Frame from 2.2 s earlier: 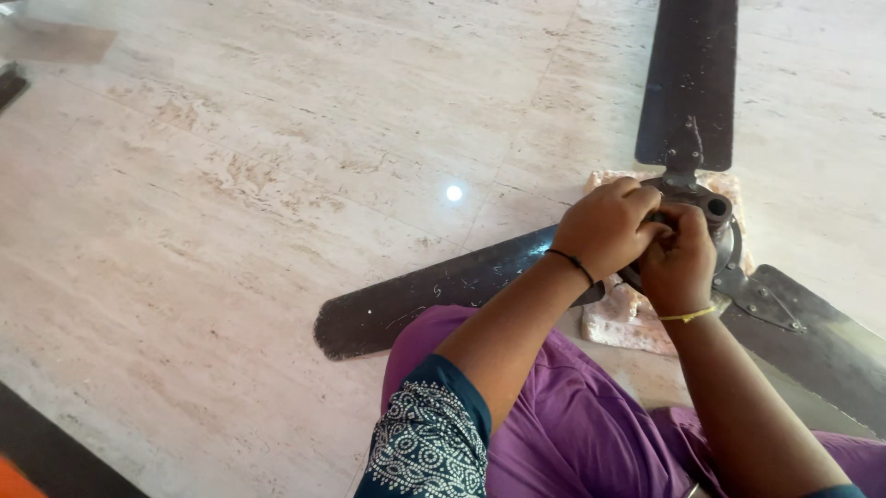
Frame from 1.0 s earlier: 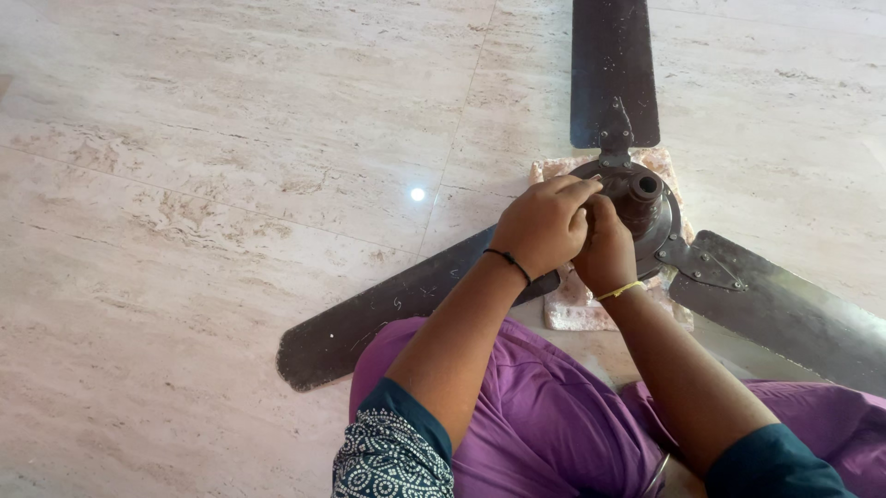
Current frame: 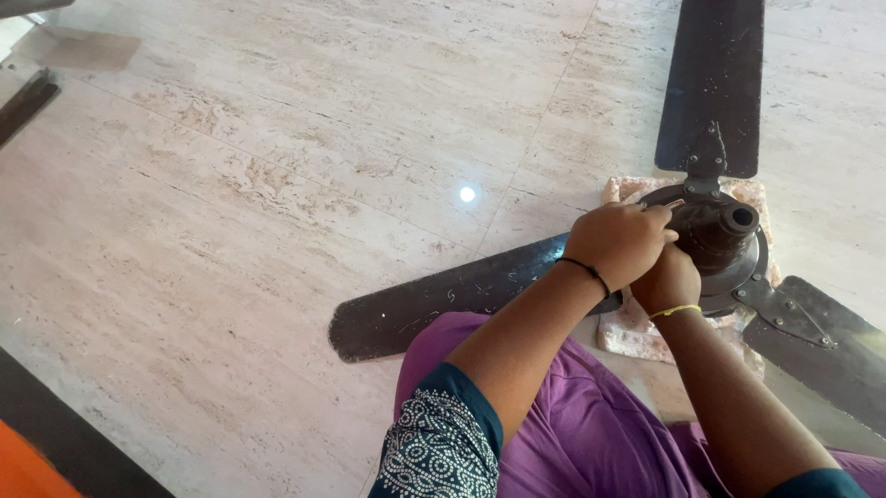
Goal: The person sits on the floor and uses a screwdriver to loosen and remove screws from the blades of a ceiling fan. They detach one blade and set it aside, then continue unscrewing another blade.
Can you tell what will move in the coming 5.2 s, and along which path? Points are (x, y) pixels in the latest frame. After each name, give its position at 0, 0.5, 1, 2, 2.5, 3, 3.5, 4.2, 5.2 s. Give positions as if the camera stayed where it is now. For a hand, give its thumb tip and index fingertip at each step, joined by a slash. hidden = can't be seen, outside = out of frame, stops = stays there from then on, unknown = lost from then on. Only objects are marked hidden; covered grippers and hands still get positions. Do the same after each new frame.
dark brown fan blade: (450, 292) (450, 292) (450, 292) (450, 292) (450, 292) (450, 292) (450, 292) (450, 292) (471, 278)
black-handled screwdriver: hidden hidden hidden (738, 376) (797, 320) (791, 327) (781, 324) (827, 340) (823, 351)
left hand: (671, 234)/(654, 229) (644, 204)/(633, 205) (651, 202)/(638, 201) (828, 358)/(754, 340) (629, 292)/(639, 314) (618, 290)/(625, 307) (613, 291)/(605, 296) (656, 315)/(649, 329) (570, 269)/(580, 275)
right hand: (636, 258)/(651, 254) (634, 255)/(633, 251) (640, 256)/(645, 249) (732, 416)/(706, 426) (772, 334)/(750, 360) (771, 346)/(756, 373) (761, 353)/(748, 380) (809, 367)/(781, 390) (805, 373)/(782, 390)

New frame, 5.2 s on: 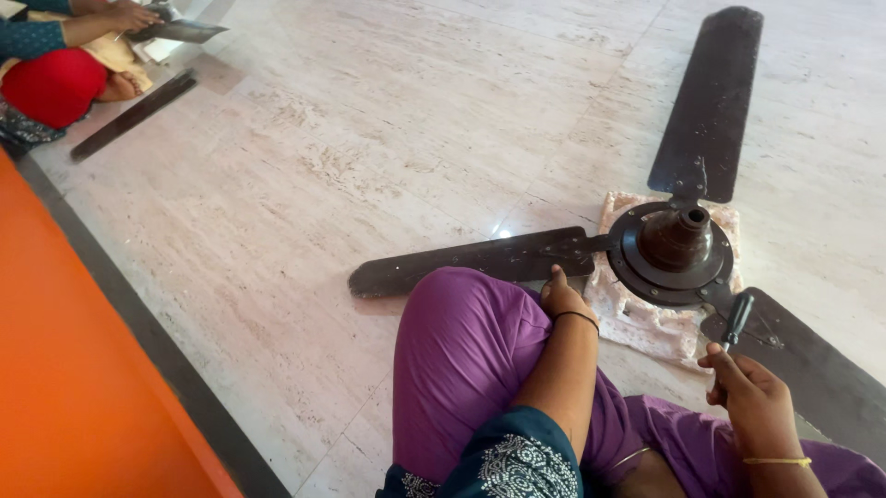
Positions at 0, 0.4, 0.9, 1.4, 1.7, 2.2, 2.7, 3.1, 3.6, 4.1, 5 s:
dark brown fan blade: (471, 261) (473, 233) (542, 134) (533, 142) (520, 175) (526, 169) (531, 171) (528, 175) (529, 177) (534, 174) (522, 184)
black-handled screwdriver: (732, 332) (727, 339) (723, 323) (727, 328) (717, 328) (683, 327) (674, 329) (672, 333) (662, 337) (657, 335) (669, 340)
left hand: (554, 267)/(563, 275) (555, 249)/(559, 267) (520, 231)/(526, 229) (484, 181)/(475, 193) (473, 194)/(467, 208) (475, 215)/(464, 213) (496, 233)/(465, 210) (492, 238)/(466, 211) (491, 240)/(467, 225) (495, 237)/(476, 227) (561, 269)/(546, 241)
right hand: (715, 348)/(701, 367) (712, 352)/(697, 368) (715, 344)/(698, 356) (718, 359)/(702, 373) (705, 363)/(691, 376) (678, 357)/(671, 375) (673, 358)/(669, 376) (670, 361)/(667, 381) (666, 370)/(661, 385) (660, 364)/(654, 377) (681, 353)/(669, 367)

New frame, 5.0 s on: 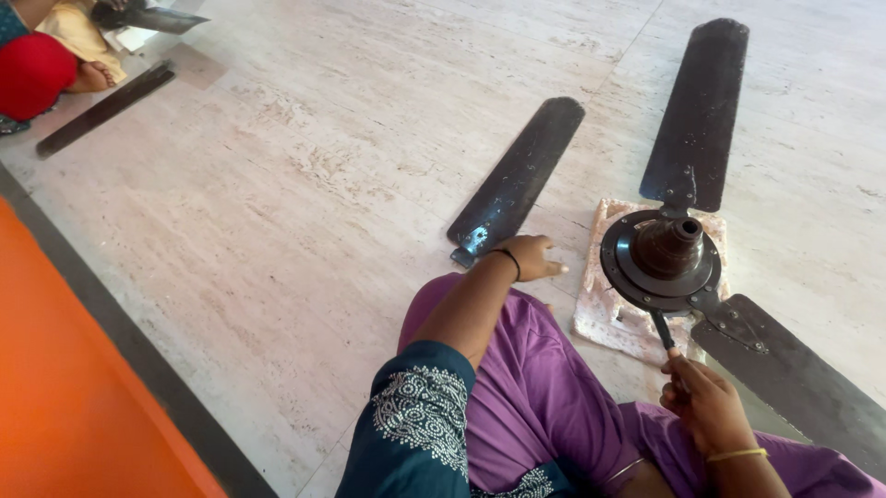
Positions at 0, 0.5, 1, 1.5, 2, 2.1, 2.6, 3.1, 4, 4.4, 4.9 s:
black-handled screwdriver: (667, 343) (643, 392) (632, 380) (617, 362) (607, 418) (605, 429) (542, 358) (576, 373) (577, 367) (592, 357) (680, 422)
left hand: (565, 271)/(548, 243) (633, 369)/(626, 369) (632, 364)/(632, 354) (619, 361)/(613, 343) (592, 417)/(600, 407) (609, 430)/(605, 419) (549, 317)/(552, 343) (589, 347)/(585, 359) (589, 344)/(586, 355) (598, 332)/(605, 341) (670, 453)/(669, 448)
right hand: (679, 356)/(666, 369) (635, 422)/(622, 434) (630, 407)/(614, 422) (622, 388)/(601, 401) (629, 443)/(641, 447) (620, 449)/(632, 450) (659, 433)/(649, 419) (636, 381)/(644, 382) (634, 339)/(645, 326) (622, 350)/(611, 347) (672, 449)/(698, 372)

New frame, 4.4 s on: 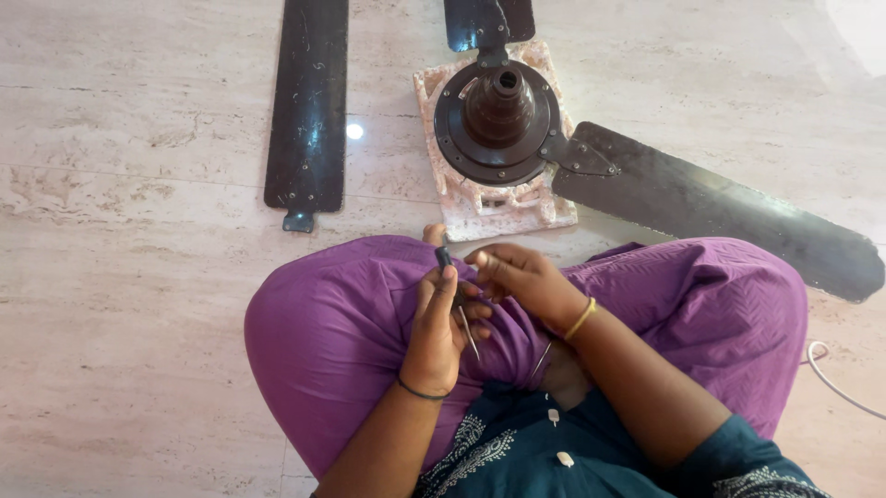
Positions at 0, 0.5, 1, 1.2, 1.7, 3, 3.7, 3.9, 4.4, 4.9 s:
black-handled screwdriver: (455, 297) (554, 321) (614, 197) (609, 171) (587, 163) (521, 244) (572, 174) (566, 155) stops
left hand: (448, 273)/(462, 267) (554, 376)/(553, 349) (596, 449)/(573, 426) (580, 437)/(567, 425) (568, 425)/(559, 413) (435, 245)/(420, 229) (435, 255)/(418, 235) (438, 261)/(420, 237) stops
right hand: (483, 263)/(473, 259) (557, 342)/(555, 256) (606, 199)/(641, 171) (603, 170)/(632, 157) (588, 167)/(606, 157) (527, 257)/(545, 249) (568, 176)/(571, 166) (569, 150)/(581, 152) (569, 138)/(578, 161) (586, 124)/(582, 149)

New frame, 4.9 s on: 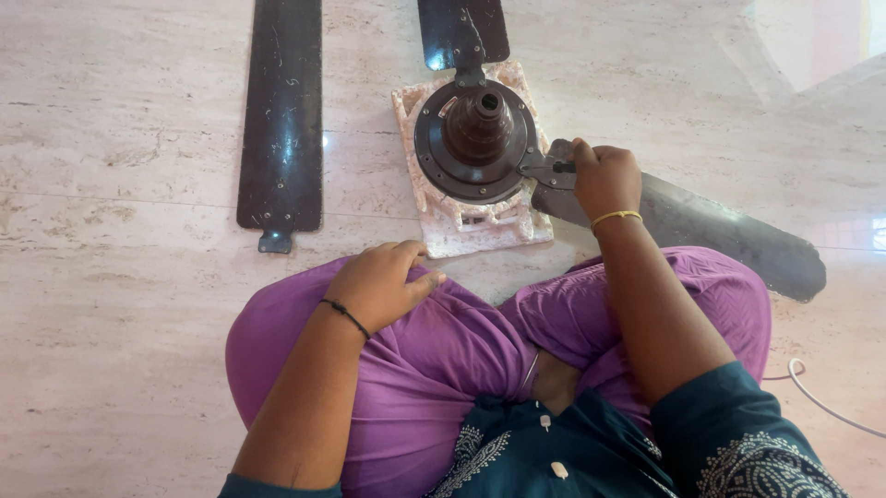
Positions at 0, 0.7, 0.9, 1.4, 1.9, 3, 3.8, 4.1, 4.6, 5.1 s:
black-handled screwdriver: (559, 167) (534, 169) (533, 166) hidden hidden (543, 151) (551, 157) (545, 152) (554, 158) (543, 155)
left hand: (442, 280)/(421, 257) (441, 288)/(422, 252) (442, 290)/(422, 255) (446, 294)/(426, 262) (449, 303)/(425, 263) (445, 295)/(424, 254) stops
right hand: (579, 142)/(573, 165) (530, 154)/(553, 176) (535, 160)/(561, 166) (523, 146)/(540, 164) (510, 162)/(521, 186) (535, 148)/(554, 136) (546, 154)/(563, 146) (543, 153)/(555, 142) (551, 151)/(567, 146) (545, 157)/(555, 145)

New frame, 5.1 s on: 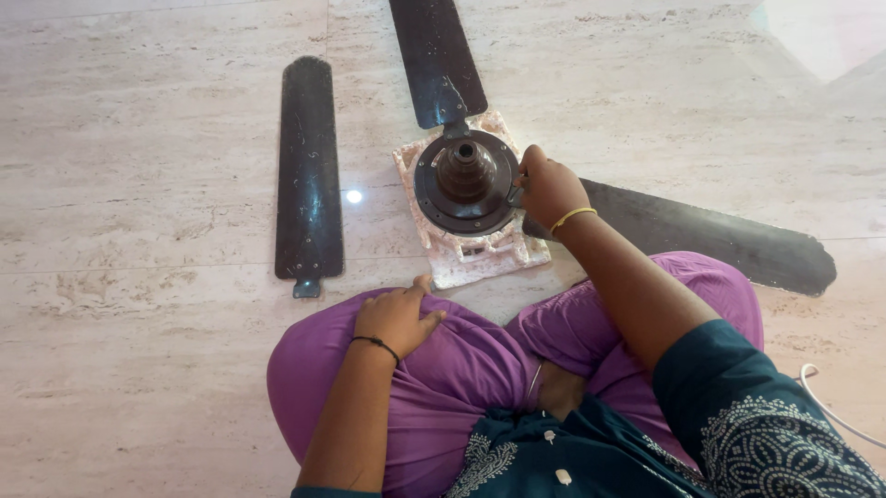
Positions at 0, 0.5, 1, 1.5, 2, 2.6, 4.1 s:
black-handled screwdriver: (519, 183) (528, 185) (541, 186) (531, 183) (527, 184) (528, 185) (518, 185)
right hand: (521, 183)/(528, 172) (530, 181)/(544, 175) (543, 185)/(552, 178) (530, 180)/(543, 176) (528, 181)/(540, 175) (528, 180)/(541, 174) (521, 186)/(526, 176)

